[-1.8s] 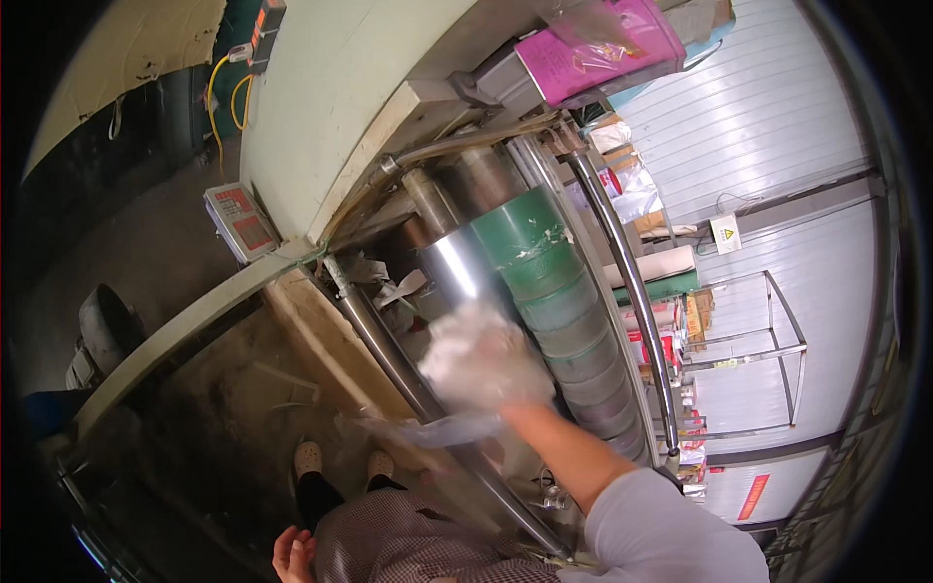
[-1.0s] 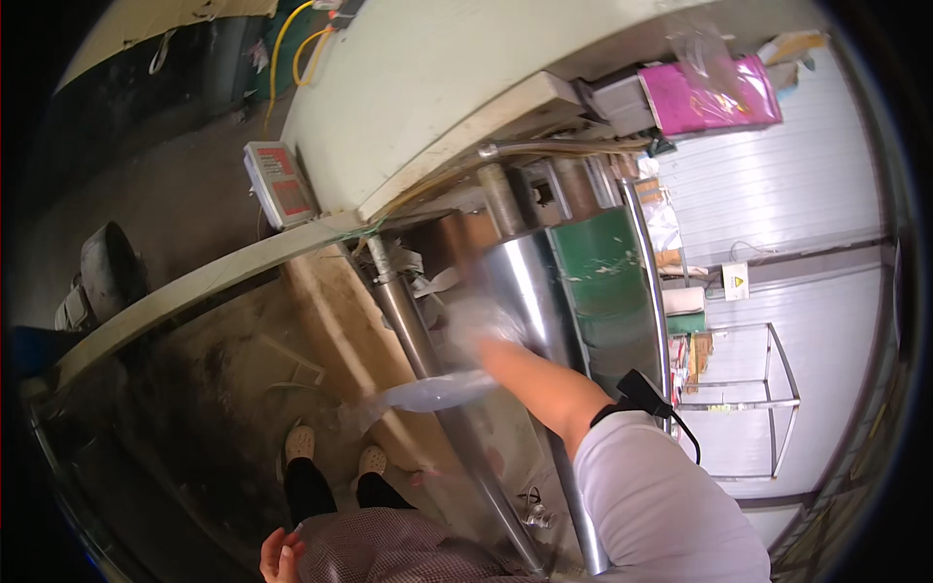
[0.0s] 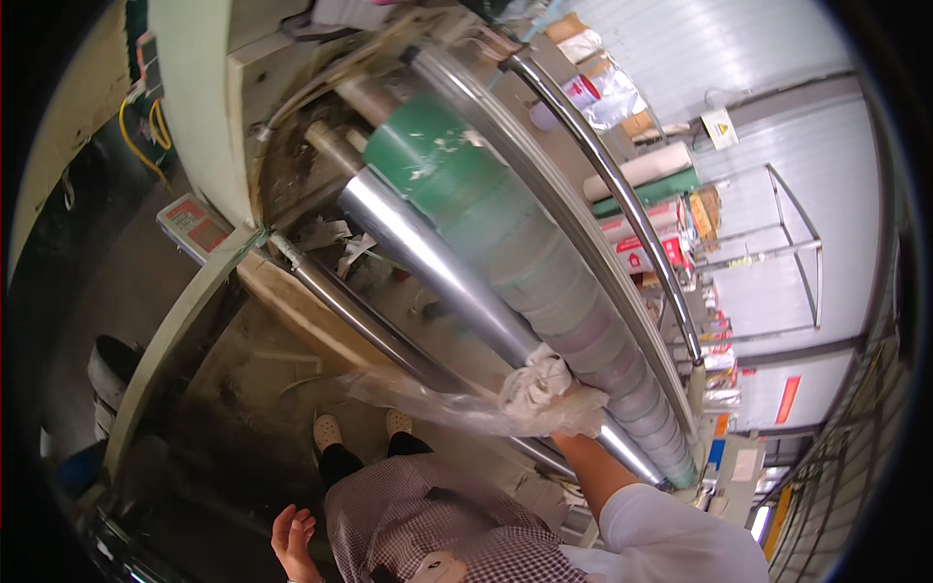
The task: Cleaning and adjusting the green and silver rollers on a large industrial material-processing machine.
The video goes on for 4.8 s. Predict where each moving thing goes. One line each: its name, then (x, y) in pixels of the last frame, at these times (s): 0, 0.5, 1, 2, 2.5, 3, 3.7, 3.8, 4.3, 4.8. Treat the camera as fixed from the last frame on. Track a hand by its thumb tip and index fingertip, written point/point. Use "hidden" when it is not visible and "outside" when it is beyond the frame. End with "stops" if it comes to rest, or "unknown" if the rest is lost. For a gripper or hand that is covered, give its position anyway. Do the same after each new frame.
white rag with clear plastic wrap: (545, 391) (436, 288) (578, 459) (582, 446) (610, 464) (613, 463) (642, 481) (642, 483) (627, 472) (631, 479)
left hand: (294, 518)/(293, 507) (293, 468)/(280, 440) (614, 399)/(633, 372) (651, 399)/(647, 365) (655, 404)/(654, 371) (656, 395)/(650, 365) (648, 385)/(646, 351) (651, 390)/(648, 355) (663, 445)/(684, 425) (654, 448)/(682, 423)
right hand: (525, 391)/(529, 394) (451, 256)/(450, 260) (582, 446)/(585, 443) (593, 431)/(592, 422) (625, 446)/(623, 445) (623, 447)/(620, 446) (649, 469)/(644, 472) (646, 473)/(642, 474) (628, 465)/(627, 464) (635, 471)/(636, 468)

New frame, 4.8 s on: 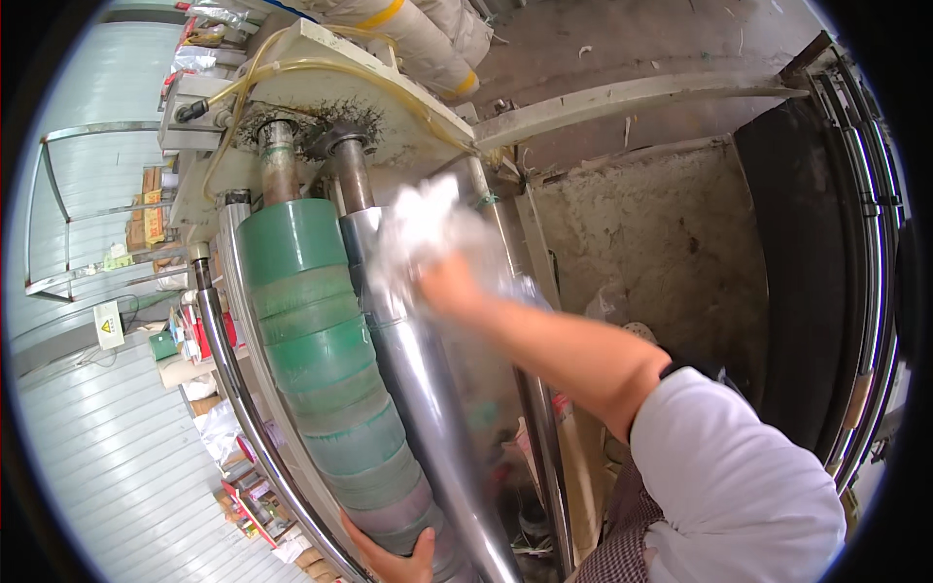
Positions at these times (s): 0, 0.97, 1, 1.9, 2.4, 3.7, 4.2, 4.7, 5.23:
white rag with clear plastic wrap: (426, 233) (409, 285) (398, 252) (422, 351) (435, 358) (431, 329) (438, 356) (434, 337) (441, 287)
left hand: (428, 528)/(343, 514) (429, 533)/(347, 515) (429, 534)/(348, 515) (427, 533)/(343, 520) (428, 536)/(339, 522) (426, 540)/(337, 529) (427, 543)/(338, 534) unknown
right hand: (412, 268)/(402, 259) (424, 340)/(423, 317) (421, 323)/(420, 299) (445, 388)/(436, 381) (432, 400)/(410, 377) (416, 374)/(411, 329) (428, 389)/(414, 330) (416, 344)/(395, 354) (419, 316)/(414, 310)

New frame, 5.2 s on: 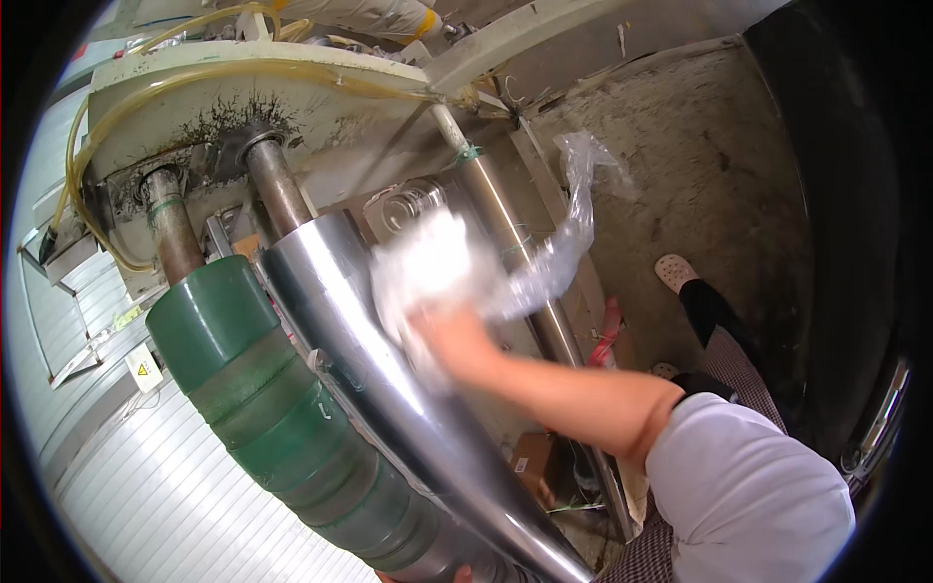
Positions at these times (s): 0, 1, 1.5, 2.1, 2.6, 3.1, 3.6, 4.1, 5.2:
white rag with clear plastic wrap: (434, 274) (318, 244) (454, 453) (468, 445) (439, 375) (432, 358) (413, 249) (517, 431) (491, 360)
right hand: (413, 318)/(407, 309) (323, 291)/(316, 258) (461, 474)/(422, 457) (448, 459)/(415, 429) (408, 409)/(399, 376) (410, 393)/(393, 339) (406, 257)/(384, 269) (498, 444)/(491, 455) (482, 422)/(488, 406)

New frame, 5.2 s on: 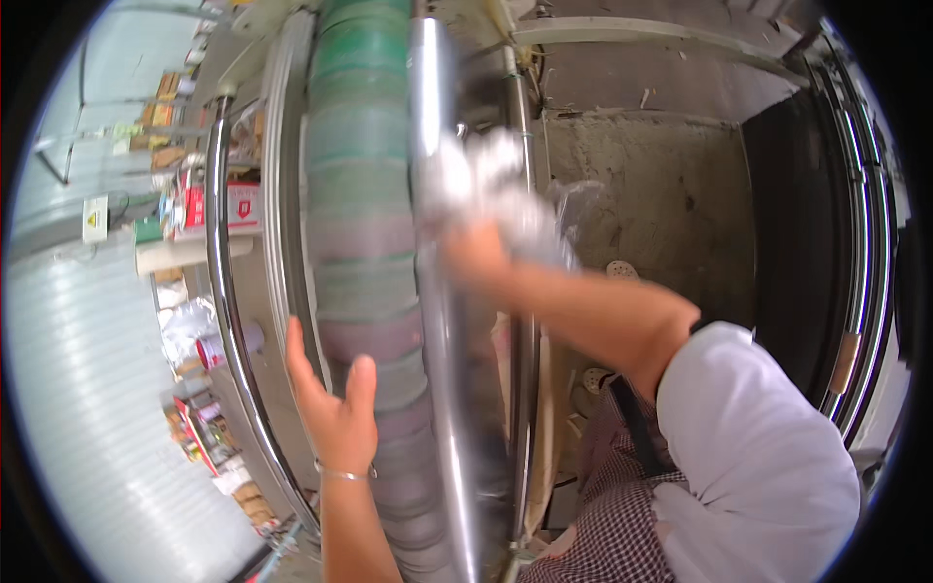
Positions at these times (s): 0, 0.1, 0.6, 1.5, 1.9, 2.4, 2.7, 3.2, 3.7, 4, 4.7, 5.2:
white rag with clear plastic wrap: (481, 187) (487, 115) (507, 448) (499, 322) (506, 325) (505, 272) (510, 395) (507, 397) (501, 471) (478, 557) (497, 409) (504, 393)
left hand: (372, 355)/(292, 319) (377, 404)/(297, 370) (436, 530)/(376, 522) (431, 537)/(376, 529) (433, 530)/(376, 522) (431, 536)/(375, 529) (436, 527)/(378, 519) outside outside outside outside outside
right hand: (449, 243)/(455, 242) (449, 163)/(460, 168) (480, 480)/(472, 471) (490, 366)/(489, 361) (501, 351)/(499, 334) (476, 313)/(480, 298) (496, 440)/(489, 426) (487, 421)/(485, 404) (480, 476)/(474, 460) (460, 570)/(458, 557) (459, 419)/(465, 396) (463, 410)/(471, 393)

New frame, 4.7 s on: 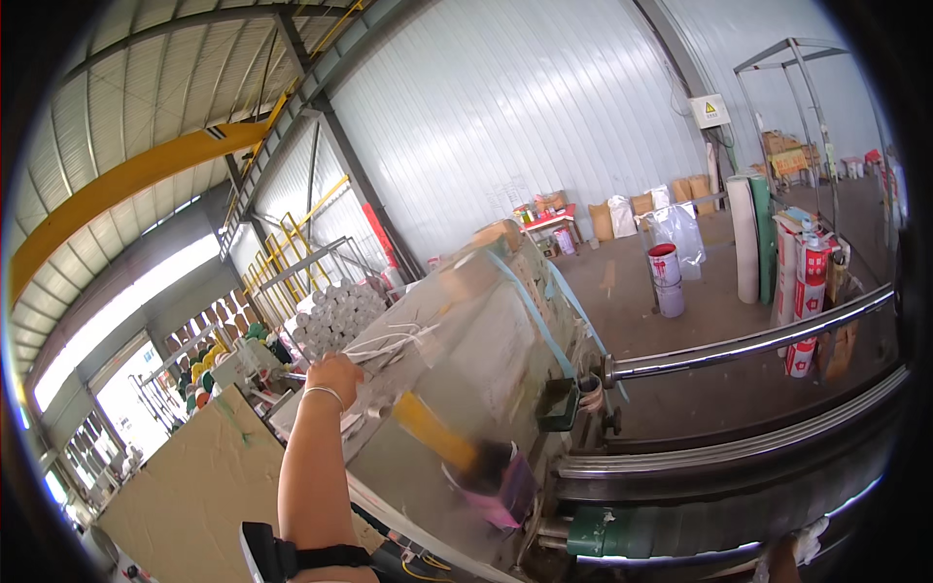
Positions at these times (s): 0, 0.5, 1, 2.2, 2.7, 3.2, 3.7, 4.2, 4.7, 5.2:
white rag with clear plastic wrap: (795, 548) (796, 550) (800, 548) (793, 552) (720, 567) (808, 541) (702, 573) (746, 567) hidden hidden
small flat metal blade: hidden hidden hidden (395, 540) outside outside outside outside outside (779, 546)
left hand: (349, 383)/(359, 382) (316, 375)/(315, 368) (321, 404)/(332, 395) (404, 543)/(393, 529) outside outside outside outside outside (770, 558)/(770, 553)
right hand: (795, 523)/(799, 524) (781, 528)/(785, 530) (785, 516)/(791, 520) (799, 527)/(807, 526) (715, 549)/(708, 547) (807, 518)/(800, 517) (698, 561)/(687, 563) (750, 550)/(739, 554) unknown

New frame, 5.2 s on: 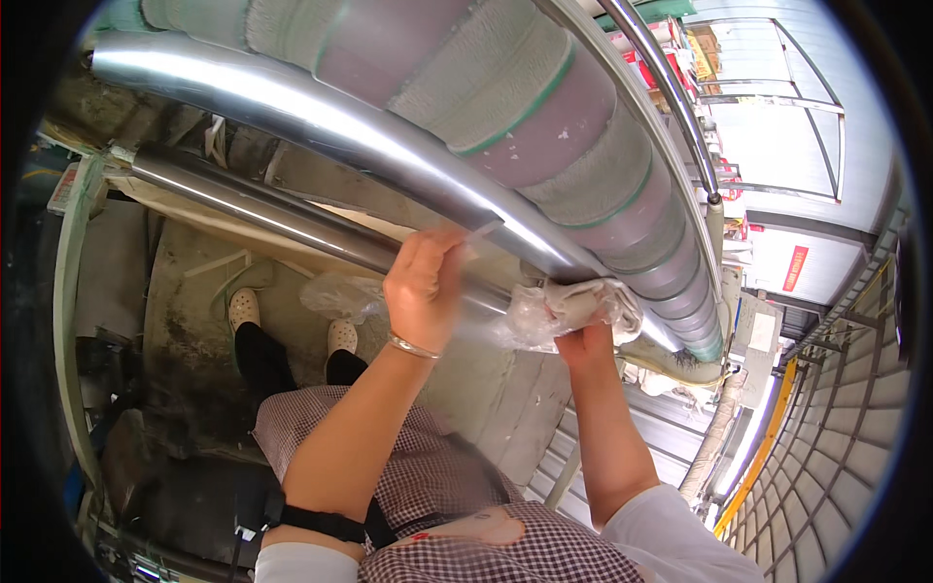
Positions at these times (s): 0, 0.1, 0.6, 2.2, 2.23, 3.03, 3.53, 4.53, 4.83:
white rag with clear plastic wrap: (573, 310) (583, 316) (584, 320) (592, 317) (594, 317) (279, 187) (128, 104) (209, 108) (190, 171)
small flat metal blade: (483, 233) (496, 239) hidden (543, 264) (550, 264) (211, 405) (200, 431) (185, 473) (154, 448)
left hand: (456, 248)/(460, 235) (463, 246)/(466, 240) (469, 244)/(472, 245) (531, 276)/(532, 278) (534, 276)/(535, 278) (216, 412)/(213, 418) (202, 472)/(205, 482) (188, 475)/(186, 482) (157, 449)/(160, 459)
right hand: (605, 286)/(582, 270) (611, 292)/(591, 277) (612, 297)/(595, 282) (609, 297)/(590, 282) (609, 298)/(590, 282) (308, 143)/(278, 142) (144, 60)/(132, 74) (250, 57)/(226, 69) (382, 89)/(353, 78)

